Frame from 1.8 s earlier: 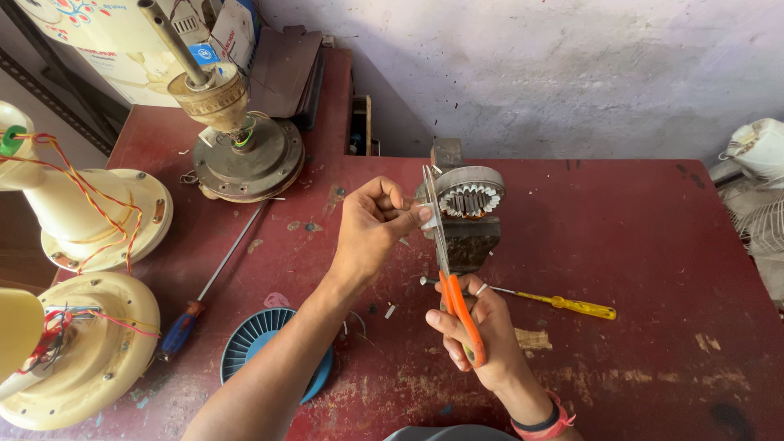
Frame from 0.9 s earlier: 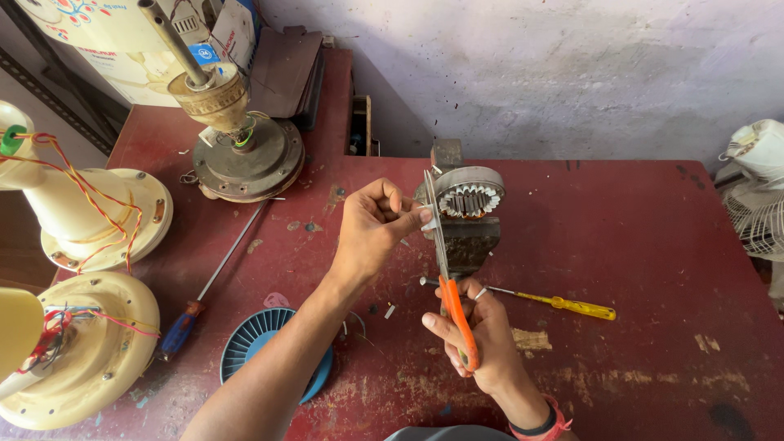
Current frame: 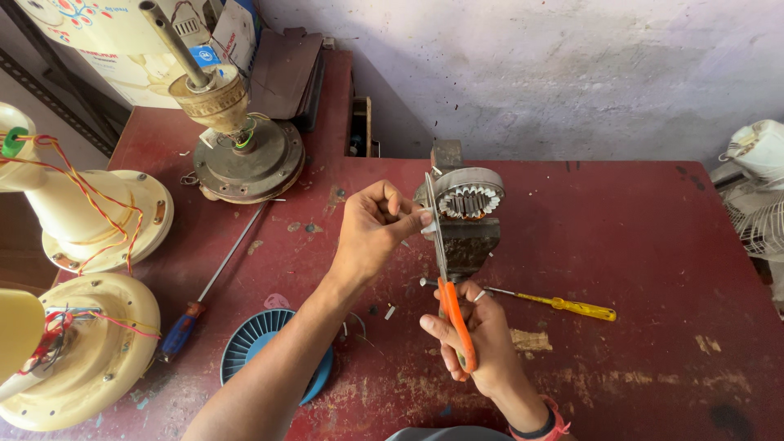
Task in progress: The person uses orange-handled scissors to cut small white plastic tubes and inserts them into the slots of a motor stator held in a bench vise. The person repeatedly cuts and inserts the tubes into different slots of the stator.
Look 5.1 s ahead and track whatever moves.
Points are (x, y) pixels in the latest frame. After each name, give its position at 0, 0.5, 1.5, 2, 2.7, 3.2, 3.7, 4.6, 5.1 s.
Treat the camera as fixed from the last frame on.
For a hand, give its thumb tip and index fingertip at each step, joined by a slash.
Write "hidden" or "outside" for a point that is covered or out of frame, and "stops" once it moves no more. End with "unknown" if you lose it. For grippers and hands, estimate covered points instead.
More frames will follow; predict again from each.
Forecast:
small white plastic piece: (429, 223) (434, 230) (422, 204) (420, 197) (428, 203) (428, 204) (428, 204) (436, 213) (434, 212)
left hand: (424, 213)/(394, 214) (431, 221)/(399, 218) (422, 205)/(427, 200) (415, 202)/(417, 202) (429, 210)/(428, 210) (431, 212)/(428, 210) (430, 211)/(428, 211) (439, 222)/(437, 219) (435, 220)/(433, 218)
right hand: (428, 317)/(439, 302) (431, 313)/(443, 299) (430, 308)/(438, 287) (428, 314)/(434, 286) (428, 310)/(439, 290) stops

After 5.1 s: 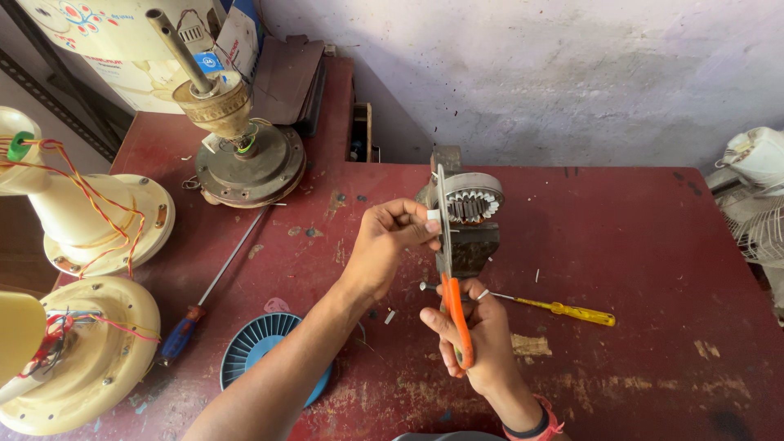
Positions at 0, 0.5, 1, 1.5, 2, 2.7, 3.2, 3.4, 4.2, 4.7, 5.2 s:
orange-handled scissors: (450, 281) (448, 284) (448, 284) (448, 286) (446, 290) (464, 285) (571, 259) (564, 264) (537, 248) stops
small white plastic piece: (434, 217) (425, 209) (425, 225) (426, 228) (428, 230) (420, 219) (412, 211) (418, 214) (445, 238) (464, 262) (468, 265)
left hand: (435, 224)/(433, 223) (420, 203)/(427, 212) (423, 220)/(425, 225) (423, 224)/(425, 226) (423, 225)/(425, 229) (417, 213)/(422, 216) (411, 209)/(406, 208) (414, 208)/(408, 212) (447, 247)/(439, 244) (465, 270)/(461, 270) (469, 275)/(475, 258)
right hand: (430, 310)/(441, 299) (434, 319)/(440, 295) (438, 323)/(443, 299) (432, 322)/(442, 302) (429, 323)/(440, 307) (442, 318)/(449, 297) (566, 280)/(583, 271) (560, 284)/(571, 273) (500, 279)/(511, 262) (463, 277)/(472, 257) (473, 279)/(475, 263)

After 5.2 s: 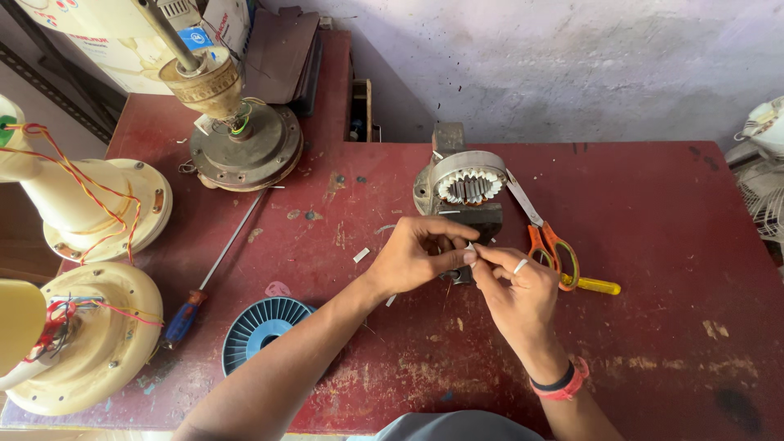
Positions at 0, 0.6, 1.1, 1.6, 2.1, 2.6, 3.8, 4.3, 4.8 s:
small white plastic piece: (470, 246) (476, 246) (472, 241) (473, 227) (469, 207) (488, 216) (474, 212) (461, 229) (461, 230)
left hand: (471, 257)/(478, 239) (470, 252)/(475, 241) (468, 246)/(471, 238) (458, 235)/(448, 224) (445, 230)/(452, 207) (448, 242)/(474, 194) (423, 249)/(465, 212) (454, 233)/(459, 222) (454, 232)/(457, 225)
right hand: (475, 260)/(478, 244) (479, 256)/(481, 238) (479, 251)/(478, 240) (479, 234)/(484, 230) (474, 217)/(480, 213) (493, 225)/(498, 222) (481, 219)/(483, 212) (465, 236)/(467, 230) (464, 236)/(467, 227)

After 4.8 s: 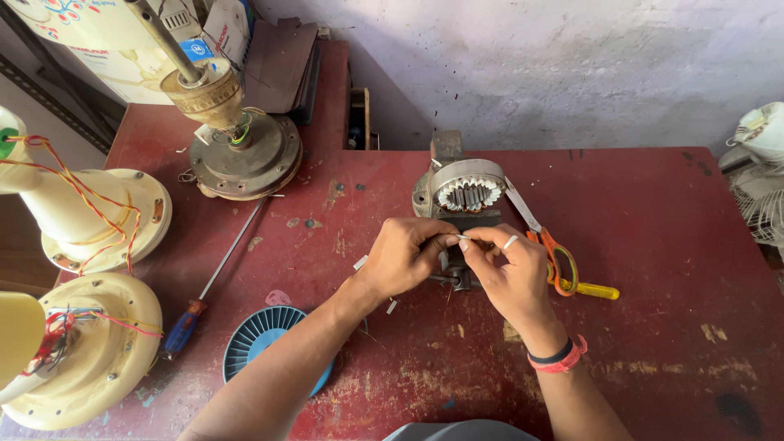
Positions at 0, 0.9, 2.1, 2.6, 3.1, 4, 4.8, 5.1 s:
small white plastic piece: (461, 236) (465, 217) (466, 208) (463, 207) (466, 209) (466, 207) hidden hidden
left hand: (453, 239)/(456, 232) (428, 221)/(421, 190) (440, 244)/(458, 215) (436, 238)/(447, 222) (432, 234)/(441, 224) stops
right hand: (463, 243)/(466, 234) (471, 223)/(474, 218) (466, 214)/(474, 221) (462, 213)/(469, 214) (470, 216)/(473, 219) (469, 209)/(475, 215) (483, 209)/(493, 204) (484, 208)/(514, 150)

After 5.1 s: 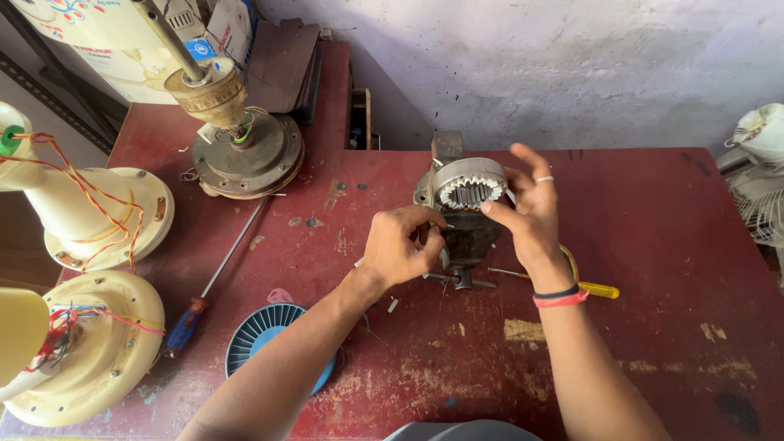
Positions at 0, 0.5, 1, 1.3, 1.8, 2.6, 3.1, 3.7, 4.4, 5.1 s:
left hand: (433, 231)/(439, 224) (430, 233)/(436, 226) (421, 225)/(427, 220) (427, 224)/(418, 189) (427, 227)/(420, 186) (429, 227)/(421, 184) (436, 225)/(425, 174) (434, 226)/(430, 178) (438, 276)/(426, 278) (401, 270)/(407, 273)
right hand: (485, 207)/(514, 150) (466, 209)/(483, 162) (479, 224)/(502, 159) (473, 214)/(499, 158) (474, 211)/(493, 170) (475, 216)/(496, 168) (472, 221)/(490, 211) (489, 251)/(491, 247) (477, 293)/(479, 276) (463, 294)/(462, 280)

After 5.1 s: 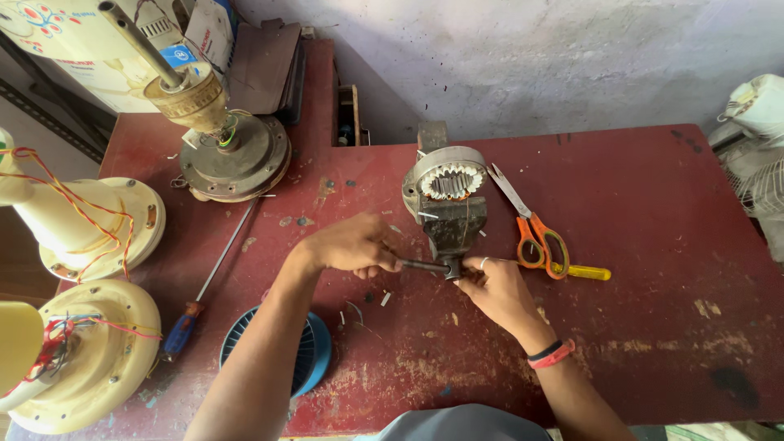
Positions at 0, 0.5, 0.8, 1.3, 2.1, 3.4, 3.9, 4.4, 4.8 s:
left hand: (394, 264)/(401, 267) (405, 270)/(392, 277) (429, 285)/(413, 278) (411, 275)/(402, 277) (413, 275)/(405, 275) (431, 277)/(420, 281) (419, 269)/(413, 273) stops
right hand: (460, 285)/(458, 271) (448, 272)/(455, 281) (439, 273)/(440, 280) (435, 269)/(439, 272) (479, 230)/(489, 200) (436, 232)/(457, 204) (427, 218)/(453, 203) (437, 209)/(456, 206) (443, 185)/(486, 185)

